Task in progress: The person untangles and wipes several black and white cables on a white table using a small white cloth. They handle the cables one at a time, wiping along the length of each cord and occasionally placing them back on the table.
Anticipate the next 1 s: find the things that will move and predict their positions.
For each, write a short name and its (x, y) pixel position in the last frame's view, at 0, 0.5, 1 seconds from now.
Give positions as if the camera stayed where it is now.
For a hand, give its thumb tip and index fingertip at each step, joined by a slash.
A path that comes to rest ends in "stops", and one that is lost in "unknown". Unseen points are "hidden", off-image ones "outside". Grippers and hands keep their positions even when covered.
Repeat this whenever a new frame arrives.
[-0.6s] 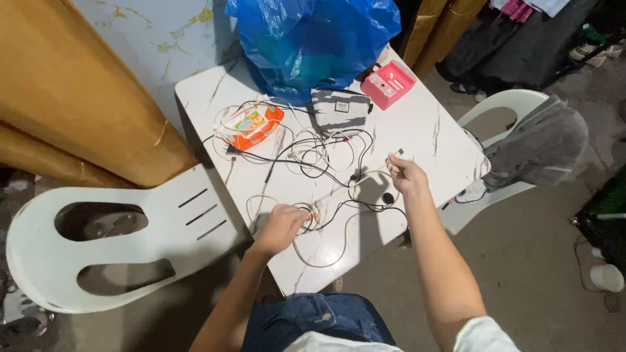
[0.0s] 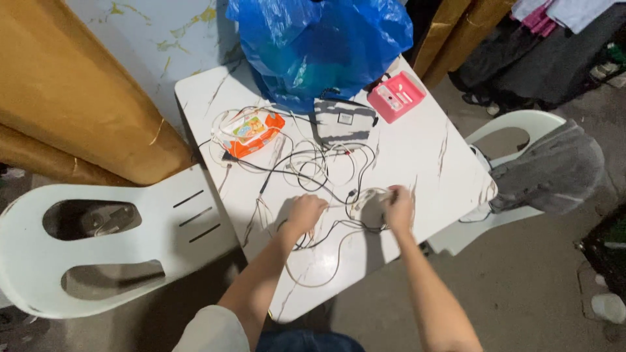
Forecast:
white cable: (346, 203) (328, 186) (323, 205)
left hand: (327, 207)/(326, 206) (293, 185)/(288, 192) (291, 229)/(278, 198)
right hand: (389, 200)/(392, 191) (370, 183)/(370, 194) (330, 233)/(336, 201)

